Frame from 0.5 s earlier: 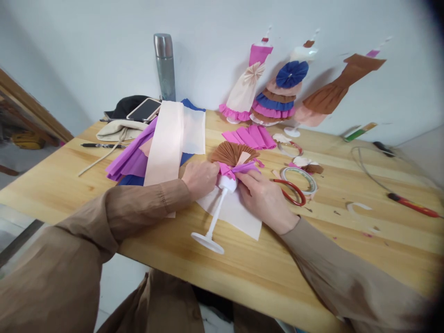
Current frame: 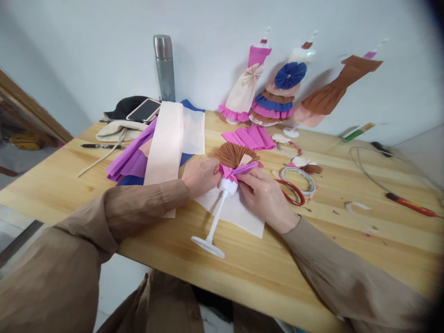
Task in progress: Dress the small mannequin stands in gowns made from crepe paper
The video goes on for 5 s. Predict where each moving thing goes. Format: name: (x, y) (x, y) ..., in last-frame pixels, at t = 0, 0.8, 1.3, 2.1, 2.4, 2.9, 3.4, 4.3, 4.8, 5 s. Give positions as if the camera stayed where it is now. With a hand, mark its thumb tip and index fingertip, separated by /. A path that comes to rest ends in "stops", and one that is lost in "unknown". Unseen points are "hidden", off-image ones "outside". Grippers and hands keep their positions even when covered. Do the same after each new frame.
left hand: (218, 171)/(215, 175) (216, 175)/(225, 172) (209, 170)/(211, 171) (232, 159)/(229, 174) (226, 174)/(226, 183) (226, 183)/(222, 184) (222, 186)/(230, 182) (231, 193)/(230, 186) (232, 155)/(229, 183) (233, 164)/(228, 184)
right hand: (240, 180)/(232, 179) (239, 183)/(230, 177) (241, 182)/(230, 175) (240, 182)/(231, 177) (239, 182)/(230, 175) (241, 180)/(233, 172) (239, 172)/(234, 173) (242, 180)/(236, 168) (239, 183)/(236, 184) (241, 182)/(236, 180)

